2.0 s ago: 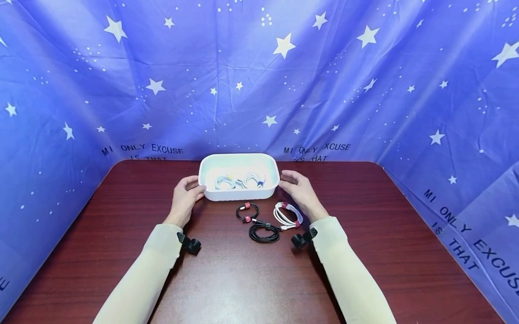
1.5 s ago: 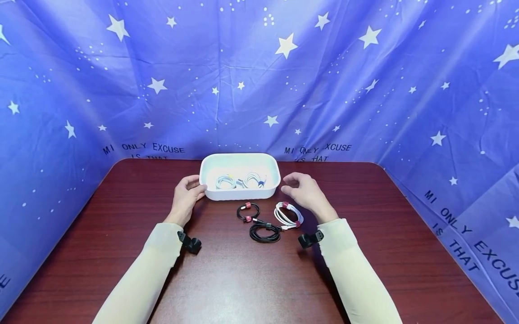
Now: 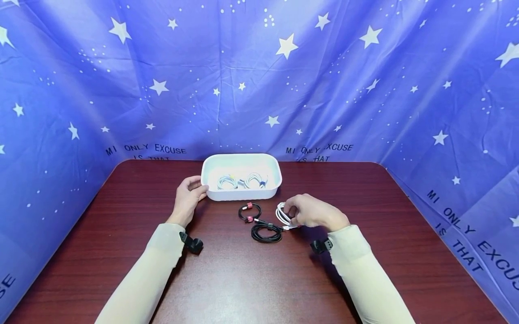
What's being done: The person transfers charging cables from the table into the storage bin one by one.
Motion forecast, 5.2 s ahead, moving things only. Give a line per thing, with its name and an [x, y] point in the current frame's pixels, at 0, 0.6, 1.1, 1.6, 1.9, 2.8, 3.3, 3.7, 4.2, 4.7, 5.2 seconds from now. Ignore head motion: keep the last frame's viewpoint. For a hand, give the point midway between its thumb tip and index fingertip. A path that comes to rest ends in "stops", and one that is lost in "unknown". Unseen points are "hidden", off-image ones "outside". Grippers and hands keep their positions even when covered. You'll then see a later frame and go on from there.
white coiled cable with pink ties: [289, 214] [289, 215] [287, 213] [287, 212] [287, 212] [287, 208] [285, 205] [283, 205] [276, 203] [270, 196] [260, 182]
right hand: [296, 220] [299, 227] [295, 224] [293, 222] [294, 221] [295, 216] [292, 214] [289, 213] [282, 211] [276, 203] [270, 188]

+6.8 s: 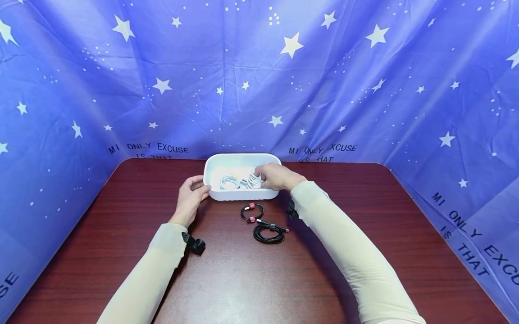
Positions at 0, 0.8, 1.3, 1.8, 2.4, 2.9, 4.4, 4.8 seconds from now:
right hand: [265, 182] [264, 182] [264, 181] [265, 181] [267, 183] [268, 189] [267, 222] [268, 234]

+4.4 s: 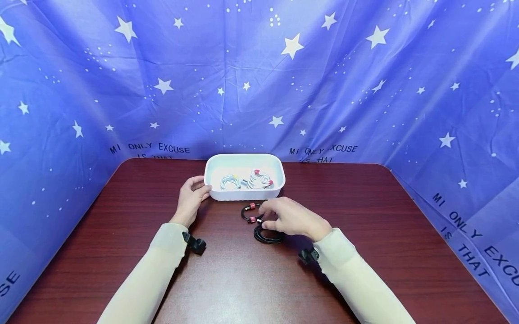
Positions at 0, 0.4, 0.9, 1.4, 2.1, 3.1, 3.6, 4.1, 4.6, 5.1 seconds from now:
black coiled cable with gray tie: [269, 234] [269, 234] [268, 234] [268, 234] [267, 233] [263, 235] [262, 235] [259, 227] [257, 220] [253, 211]
right hand: [268, 222] [269, 234] [272, 242] [273, 243] [276, 242] [270, 244] [268, 242] [267, 237] [266, 231] [261, 221]

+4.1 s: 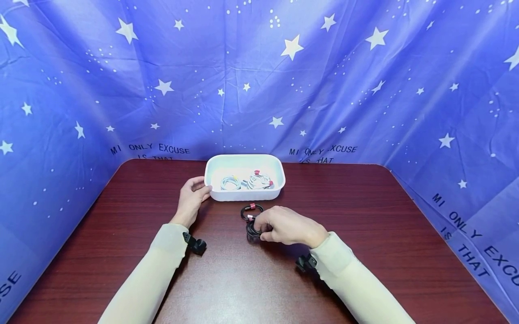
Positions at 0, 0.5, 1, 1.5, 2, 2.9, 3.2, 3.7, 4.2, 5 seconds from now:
black coiled cable with gray tie: [259, 228] [257, 221] [254, 211] [249, 202] [245, 192] [234, 182] stops
right hand: [267, 238] [266, 231] [262, 221] [257, 211] [252, 202] [239, 188] [238, 184] [236, 182] [234, 184] [235, 186]

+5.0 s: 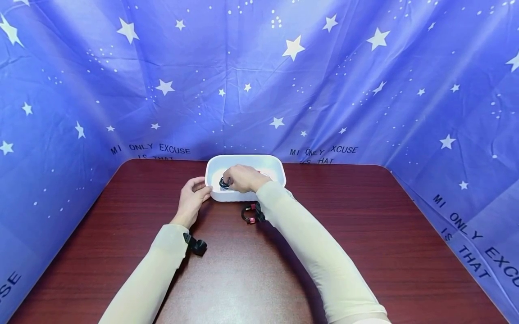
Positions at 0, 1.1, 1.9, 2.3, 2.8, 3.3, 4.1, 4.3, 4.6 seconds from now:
right hand: [236, 187] [237, 183] [245, 187] [247, 190] [253, 198] [257, 206] [257, 219] stops

